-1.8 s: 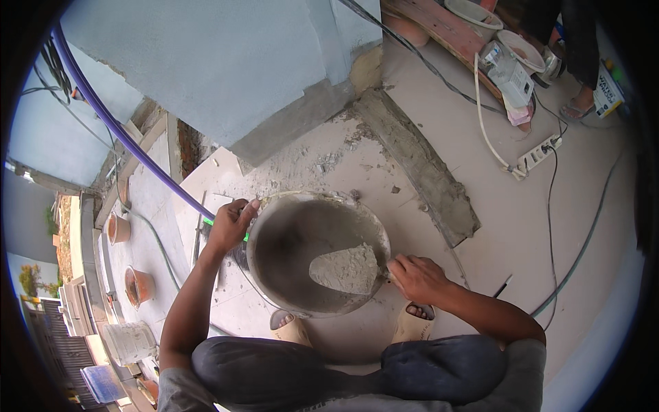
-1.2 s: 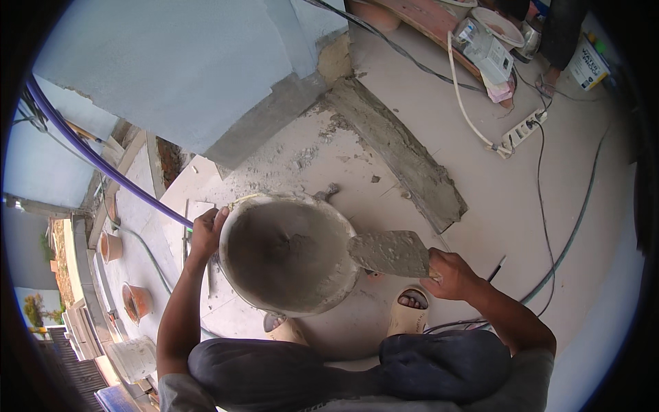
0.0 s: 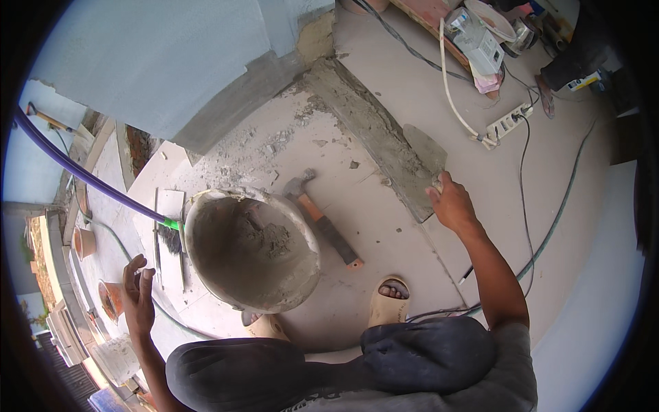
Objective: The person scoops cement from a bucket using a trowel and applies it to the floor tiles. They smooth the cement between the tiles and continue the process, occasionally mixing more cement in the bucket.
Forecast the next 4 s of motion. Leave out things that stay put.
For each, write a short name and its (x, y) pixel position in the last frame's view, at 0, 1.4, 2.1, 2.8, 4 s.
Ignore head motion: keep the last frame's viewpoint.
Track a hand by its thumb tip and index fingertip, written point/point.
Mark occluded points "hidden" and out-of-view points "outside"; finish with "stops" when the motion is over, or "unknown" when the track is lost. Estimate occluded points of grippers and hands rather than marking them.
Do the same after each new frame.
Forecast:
trowel with wooden handle: (428, 163) (393, 127) (338, 69) (425, 183) (360, 70)
left hand: (144, 270)/(141, 260) (167, 368)/(164, 344) (167, 381)/(164, 356) (183, 383)/(171, 354) (176, 397)/(169, 383)
right hand: (432, 191)/(443, 182) (414, 124)/(419, 117) (348, 67)/(357, 60) (441, 185)/(452, 181) (362, 65)/(373, 77)

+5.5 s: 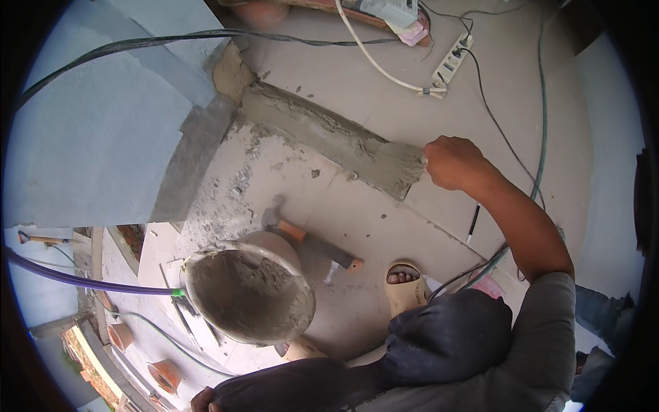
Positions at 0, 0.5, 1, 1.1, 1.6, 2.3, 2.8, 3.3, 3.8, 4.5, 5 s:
trowel with wooden handle: (410, 162) (429, 173) (268, 298) (250, 309) (260, 256) (325, 270) (367, 309) (493, 342) (516, 384) (543, 356) (578, 325)
left hand: (208, 406)/(208, 394) (213, 404)/(212, 392) (217, 405)/(216, 395) (215, 409)/(215, 398) (231, 401)/(214, 386) (238, 383)/(229, 365) outside outside/(353, 404) unknown
right hand: (433, 171)/(438, 168) (464, 196)/(467, 182) (333, 291)/(325, 281) (316, 305)/(308, 296) (319, 293)/(325, 272) (350, 356)/(365, 335) (398, 354)/(400, 341) (468, 405)/(475, 399) outside (531, 386)/(533, 383) (575, 351)/(581, 361)

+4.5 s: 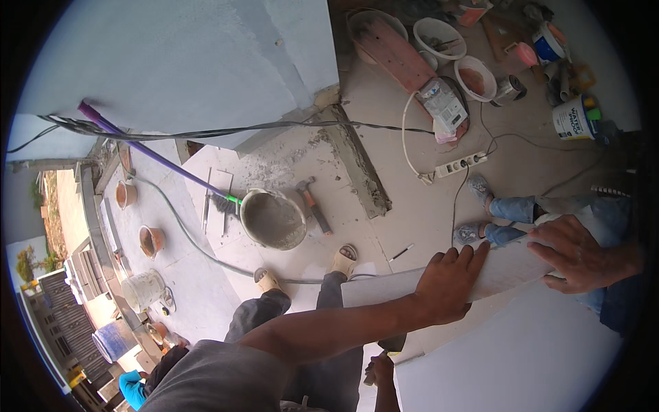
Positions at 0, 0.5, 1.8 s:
trowel with wooden handle: (387, 348) (408, 340) (142, 240)
white lightweight concrete block: (468, 278) (195, 325) (172, 344)
left hand: (462, 302)/(478, 243) (224, 338)/(211, 312) (177, 350)/(181, 359)
right hand: (371, 359)/(374, 359) (401, 355)/(401, 365) (146, 245)/(148, 240)

